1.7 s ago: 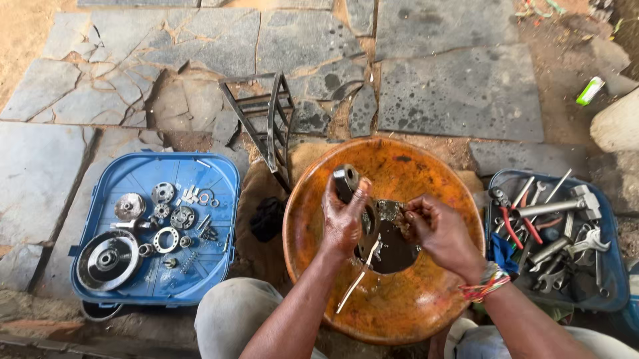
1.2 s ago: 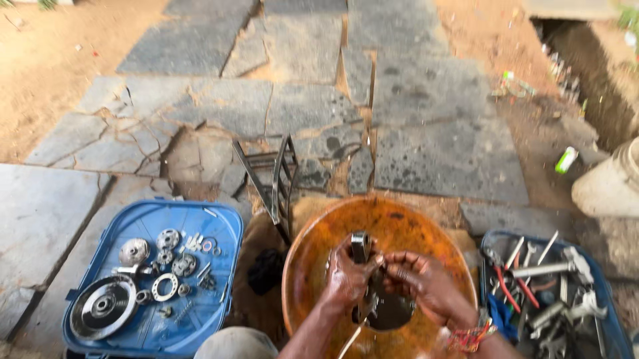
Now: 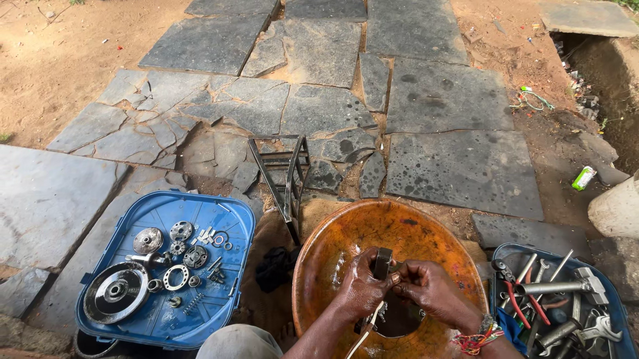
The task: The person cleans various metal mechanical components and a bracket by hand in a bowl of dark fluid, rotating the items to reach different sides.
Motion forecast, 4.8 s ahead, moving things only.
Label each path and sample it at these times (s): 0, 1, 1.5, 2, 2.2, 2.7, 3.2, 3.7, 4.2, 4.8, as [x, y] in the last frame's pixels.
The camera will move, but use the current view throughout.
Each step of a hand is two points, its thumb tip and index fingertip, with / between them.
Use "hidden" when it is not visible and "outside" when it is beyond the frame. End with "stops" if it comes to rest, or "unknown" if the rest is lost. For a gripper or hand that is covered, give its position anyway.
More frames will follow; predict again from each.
dark metal bracket plate with holes: [380, 274] [360, 274] [364, 267] [385, 267] [398, 259] [392, 256] [384, 257] [380, 259] [382, 269] [388, 275]
left hand: [402, 275]/[390, 264] [353, 243]/[370, 247] [362, 242]/[362, 236] [382, 252]/[377, 227] [398, 291]/[390, 229] [391, 275]/[387, 240] [390, 255]/[392, 237] [388, 252]/[390, 243] [393, 256]/[397, 250] [394, 265]/[398, 255]
right hand: [394, 288]/[392, 287] [396, 283]/[387, 274] [374, 303]/[365, 299] [397, 270]/[391, 264] [420, 252]/[407, 253] [408, 262]/[399, 255] [403, 269]/[393, 264] [397, 283]/[387, 273] [397, 283]/[389, 279] [396, 280]/[388, 272]

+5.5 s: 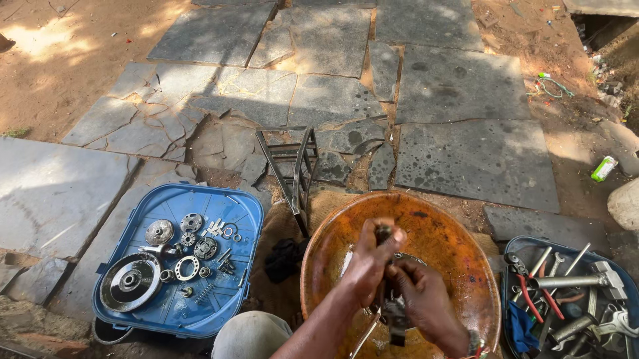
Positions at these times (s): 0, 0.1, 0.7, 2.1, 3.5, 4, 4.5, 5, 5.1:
dark metal bracket plate with holes: [386, 274] [416, 266] [414, 266] [367, 246] [389, 258] [382, 251] [387, 252] [362, 247] [366, 246]
left hand: [403, 236]/[389, 225] [416, 271]/[392, 213] [418, 325]/[413, 230] [317, 235]/[377, 217] [351, 230]/[402, 242] [339, 231]/[387, 252] [338, 231]/[395, 239] [321, 226]/[366, 224] [331, 221]/[372, 224]
right hand: [393, 269]/[386, 273] [420, 247]/[401, 251] [426, 242]/[408, 236] [381, 268]/[375, 264] [396, 288]/[389, 288] [394, 286]/[382, 284] [395, 276]/[388, 281] [434, 242]/[426, 232] [426, 246]/[420, 236]

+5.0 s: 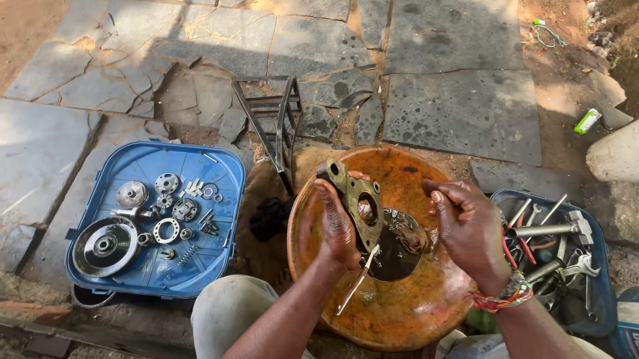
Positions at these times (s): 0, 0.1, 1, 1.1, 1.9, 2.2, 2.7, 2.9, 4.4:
dark metal bracket plate with holes: [357, 204] [361, 204] [373, 216] [363, 213] [380, 219] [381, 235] [380, 230] [394, 223] [400, 212]
left hand: [314, 184]/[360, 181] [325, 178]/[365, 182] [351, 195]/[381, 198] [331, 182]/[377, 205] [373, 197]/[390, 193] [393, 214]/[405, 202] [351, 184]/[391, 195] [357, 189]/[413, 209] [342, 185]/[401, 177]
right hand: [431, 198]/[423, 188] [423, 202]/[416, 192] [379, 246]/[369, 244] [375, 258]/[365, 245] [397, 247]/[384, 240] [388, 243]/[378, 240] [412, 225]/[402, 217] [415, 223]/[415, 209] [418, 243]/[415, 230]

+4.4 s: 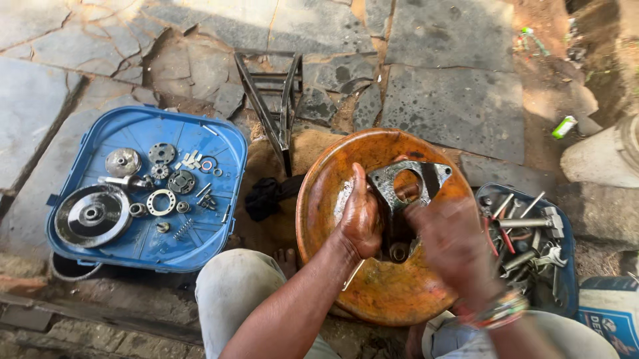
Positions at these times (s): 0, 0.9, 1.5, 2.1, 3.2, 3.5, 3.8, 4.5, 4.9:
dark metal bracket plate with holes: [404, 191] [378, 167] [362, 173] [362, 174] [375, 212] [376, 210] [378, 212] [377, 215] [374, 208]
left hand: [350, 163]/[406, 160] [369, 169]/[381, 155] [353, 170]/[354, 153] [352, 173]/[361, 151] [358, 197]/[366, 195] [361, 194]/[368, 199] [366, 198]/[367, 196] [368, 197]/[372, 198] [356, 191]/[365, 194]
right hand: [420, 221]/[418, 209] [399, 229]/[397, 225] [403, 224]/[398, 198] [414, 229]/[416, 214] [428, 218]/[429, 201] [424, 211]/[427, 196] [431, 209]/[431, 197] [420, 210]/[423, 199] [420, 216]/[424, 203]

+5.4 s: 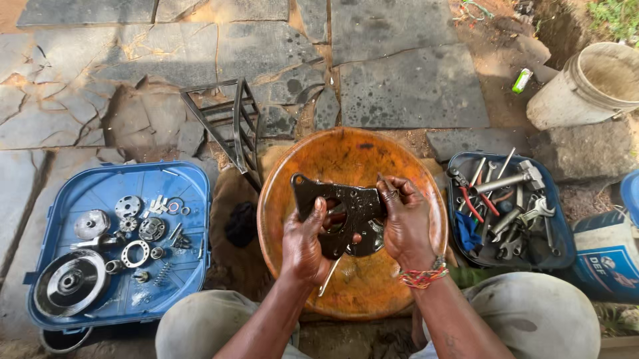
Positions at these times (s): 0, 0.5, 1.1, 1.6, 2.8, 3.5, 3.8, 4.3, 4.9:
dark metal bracket plate with holes: [338, 209] [338, 217] [337, 215] [331, 219] [337, 210] [344, 222] [345, 227] [353, 228] [342, 227]
left hand: [320, 201]/[327, 197] [313, 202]/[323, 201] [315, 204]/[318, 202] [310, 197]/[313, 196] [317, 200]/[321, 201] [320, 224]/[318, 221] [330, 226]/[333, 218] [327, 224]/[338, 215] [320, 217]/[328, 214]
right hand: [382, 190]/[386, 183] [385, 207]/[384, 194] [392, 192]/[386, 187] [387, 220]/[378, 213] [383, 197]/[382, 193] [402, 193]/[392, 186] [405, 198]/[396, 190] [435, 197]/[417, 191] [387, 217]/[386, 201]

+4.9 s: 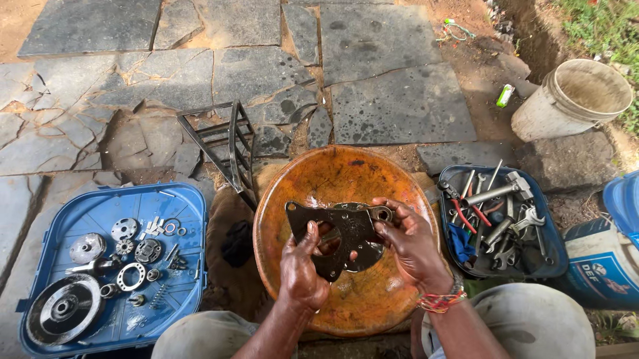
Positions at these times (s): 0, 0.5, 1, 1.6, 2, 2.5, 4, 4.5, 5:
right hand: [378, 222]/[377, 207] [370, 207]/[373, 205] [379, 223]/[382, 204] [374, 214]/[372, 201] [382, 211]/[373, 198] [385, 215]/[378, 207] [375, 209]/[373, 203] [388, 201]/[377, 199] [391, 204]/[378, 195]

